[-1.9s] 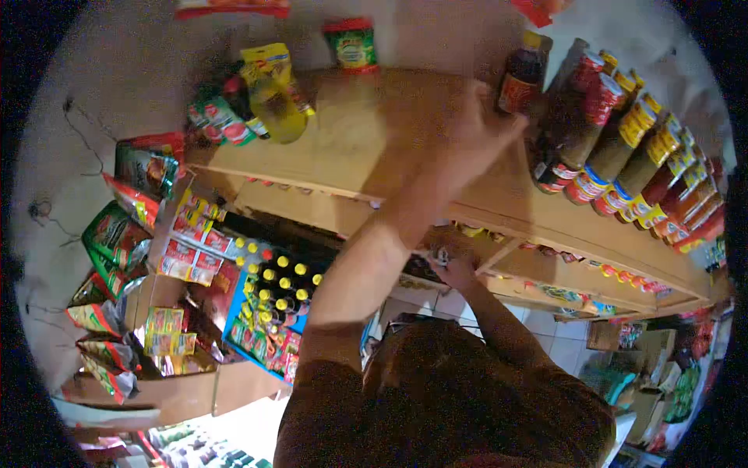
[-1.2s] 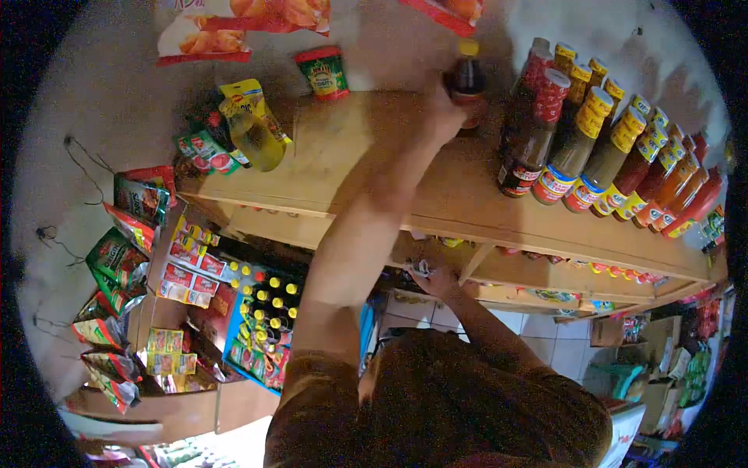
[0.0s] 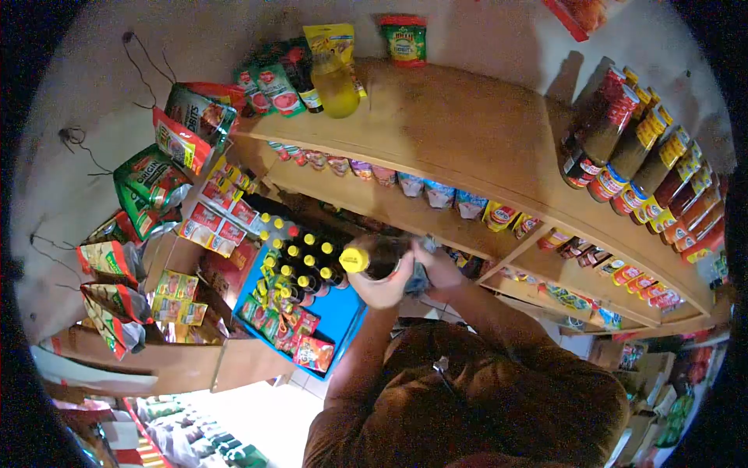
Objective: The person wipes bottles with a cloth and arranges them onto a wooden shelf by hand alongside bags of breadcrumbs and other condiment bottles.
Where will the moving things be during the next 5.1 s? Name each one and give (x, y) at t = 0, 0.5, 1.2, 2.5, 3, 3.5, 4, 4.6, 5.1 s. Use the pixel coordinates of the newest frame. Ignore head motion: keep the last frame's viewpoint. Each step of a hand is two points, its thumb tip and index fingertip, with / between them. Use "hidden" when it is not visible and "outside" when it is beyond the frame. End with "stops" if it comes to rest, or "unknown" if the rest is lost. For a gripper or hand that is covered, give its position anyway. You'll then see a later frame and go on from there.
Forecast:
dark sauce bottle with yellow cap: (376, 257) (391, 254) (385, 253) (375, 263) (367, 253) (366, 246) (348, 239) (344, 262) (316, 306)
grey wiping cloth: (418, 264) (436, 216) (416, 235) (390, 229) (434, 224) (418, 229) (400, 255) (406, 251) (412, 203)
left hand: (408, 254)/(364, 236) (419, 271)/(392, 239) (414, 268)/(394, 246) (388, 275)/(376, 246) (389, 275)/(378, 249) (392, 260)/(380, 239) (381, 246)/(346, 223) (388, 269)/(353, 248) (339, 308)/(316, 303)
right hand: (412, 241)/(400, 245) (424, 220)/(424, 201) (407, 244)/(413, 223) (395, 245)/(384, 222) (425, 239)/(425, 217) (402, 228)/(404, 219) (399, 227)/(384, 234) (390, 250)/(384, 251) (412, 223)/(417, 201)

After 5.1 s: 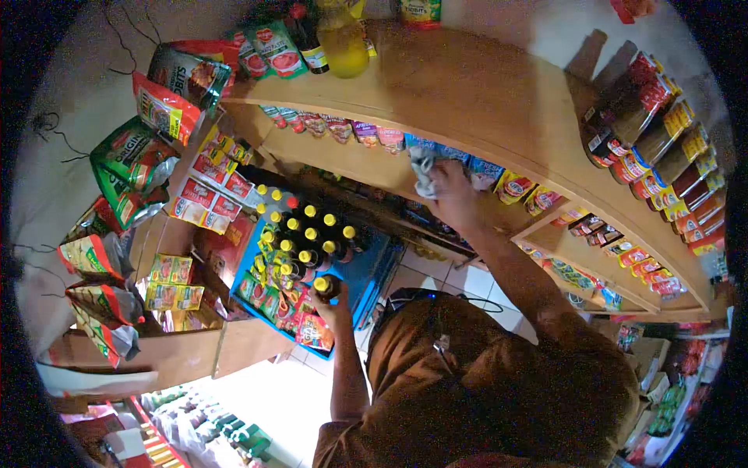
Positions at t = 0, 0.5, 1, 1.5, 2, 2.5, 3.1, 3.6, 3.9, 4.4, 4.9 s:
dark sauce bottle with yellow cap: (326, 289) (329, 296) (330, 293) (338, 300) (393, 257) (333, 279) stops
grey wiping cloth: (423, 172) (418, 189) (416, 186) (429, 183) stops
clear vinegar bottle with yellow cap: (259, 195) (259, 195) (259, 195) (259, 195) (259, 195) (259, 195) (259, 195) (259, 195) (259, 195) (259, 195) (250, 208)
left hand: (344, 285)/(320, 280) (344, 290)/(321, 287) (344, 287)/(322, 287) (356, 296)/(343, 296) (424, 270)/(385, 246) (350, 284)/(331, 267) (343, 289)/(322, 276) (254, 236)/(242, 232) (256, 212)/(249, 209) (272, 214)/(260, 205) (247, 211)/(237, 208)
right hand: (426, 193)/(431, 170) (432, 210)/(432, 181) (427, 207)/(428, 179) (414, 263)/(398, 222) (402, 283)/(381, 231) (385, 243)/(377, 207) (290, 454)/(222, 419) (225, 435)/(174, 397) (367, 262)/(319, 221) (400, 237)/(382, 207) (387, 234)/(372, 208)

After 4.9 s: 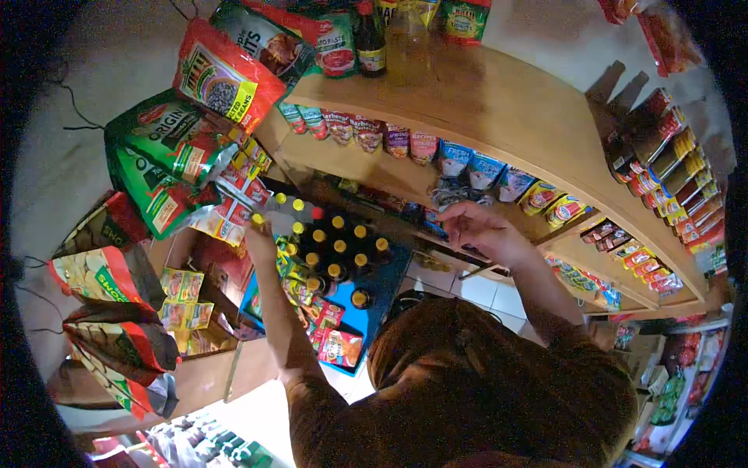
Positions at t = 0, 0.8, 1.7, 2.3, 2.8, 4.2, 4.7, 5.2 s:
clear vinegar bottle with yellow cap: (271, 218) (470, 122) (465, 52) (453, 44) (451, 49) (472, 39) (498, 32) (498, 32)
clear vinegar bottle with yellow cap: (297, 211) hidden hidden hidden hidden (296, 206) (390, 193) (511, 89)
left hand: (268, 221)/(256, 217) (418, 172)/(389, 128) (419, 78)/(391, 51) (405, 126)/(361, 102) (269, 205)/(247, 208) (272, 215)/(258, 213) (343, 207)/(318, 188) (515, 87)/(469, 21)
right hand: (458, 245)/(440, 220) (461, 158)/(458, 96) (454, 85)/(476, 36) (434, 84)/(465, 45) (440, 82)/(455, 51) (455, 94)/(482, 56) (468, 117)/(479, 53) (504, 147)/(492, 91)

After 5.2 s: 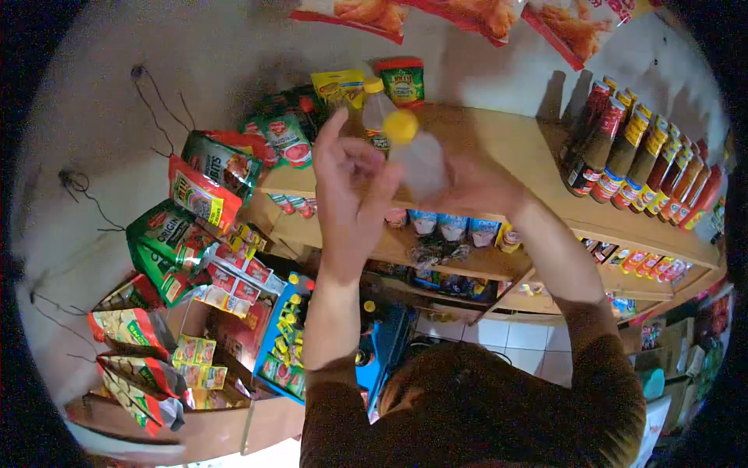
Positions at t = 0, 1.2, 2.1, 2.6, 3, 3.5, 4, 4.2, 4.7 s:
clear vinegar bottle with yellow cap: (416, 156) (415, 106) (395, 93) stops
left hand: (396, 163)/(350, 120) (400, 150)/(359, 129) (403, 153)/(360, 129) (435, 229)/(322, 182) (444, 333)/(320, 253) (414, 279)/(372, 245) (298, 271)/(285, 272) (299, 272)/(293, 275) (273, 254)/(269, 258)
right hand: (422, 209)/(409, 160) (422, 137)/(416, 105) (412, 127)/(415, 111) (411, 133)/(417, 113) (405, 131)/(408, 109) (403, 126)/(405, 110) (406, 129)/(401, 100) (409, 131)/(404, 103) (414, 129)/(415, 108)

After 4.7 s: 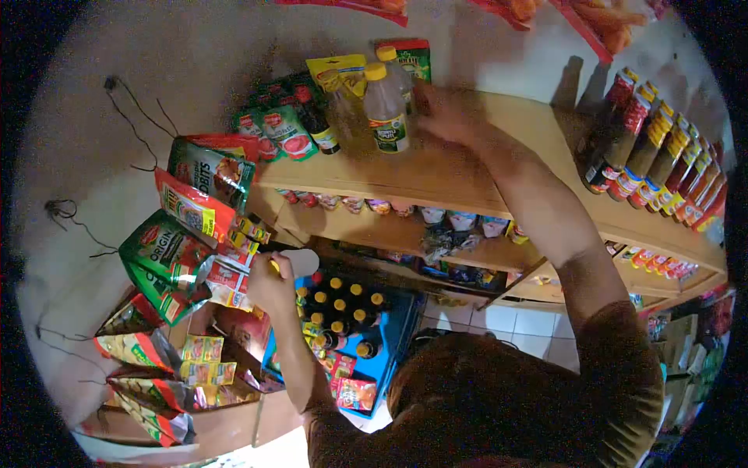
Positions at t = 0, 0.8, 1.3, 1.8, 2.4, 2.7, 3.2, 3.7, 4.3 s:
clear vinegar bottle with yellow cap: (297, 263) (466, 127) (464, 109) (446, 87) (412, 66) (403, 65) stops
left hand: (275, 254)/(271, 258) (395, 112)/(356, 93) (393, 140)/(357, 123) (411, 139)/(362, 122) (409, 144)/(368, 128) stops
right hand: (421, 117)/(422, 93) (459, 184)/(449, 135) (459, 147)/(452, 101) (446, 126)/(444, 83) (413, 100)/(422, 75) (404, 98)/(403, 68) (411, 100)/(408, 73) (413, 96)/(415, 72) (416, 98)/(416, 72)

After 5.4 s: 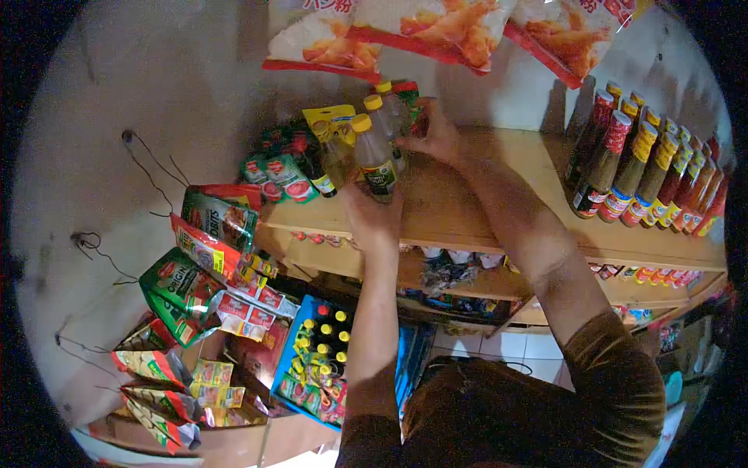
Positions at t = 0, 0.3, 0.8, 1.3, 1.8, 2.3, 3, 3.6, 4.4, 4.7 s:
soy sauce bottle with red cap: (323, 314) (323, 314) (323, 314) (323, 314) (323, 314) (326, 314) (324, 348) (423, 200) (409, 162) (411, 159)
left hand: (390, 191)/(360, 172) (400, 186)/(361, 171) (387, 189)/(345, 178) (335, 338)/(322, 335) (303, 316)/(290, 312) (329, 306)/(320, 304) (266, 310)/(293, 311) (339, 270)/(318, 217) (358, 304)/(360, 289) (357, 305)/(358, 291)
right hand: (399, 142)/(414, 103) (399, 145)/(412, 117) (400, 135)/(406, 112) (407, 119)/(406, 105) (400, 122)/(403, 110) (408, 116)/(412, 106) (436, 85)/(430, 97) (412, 248)/(416, 174) (413, 190)/(413, 133) (413, 188)/(413, 137)

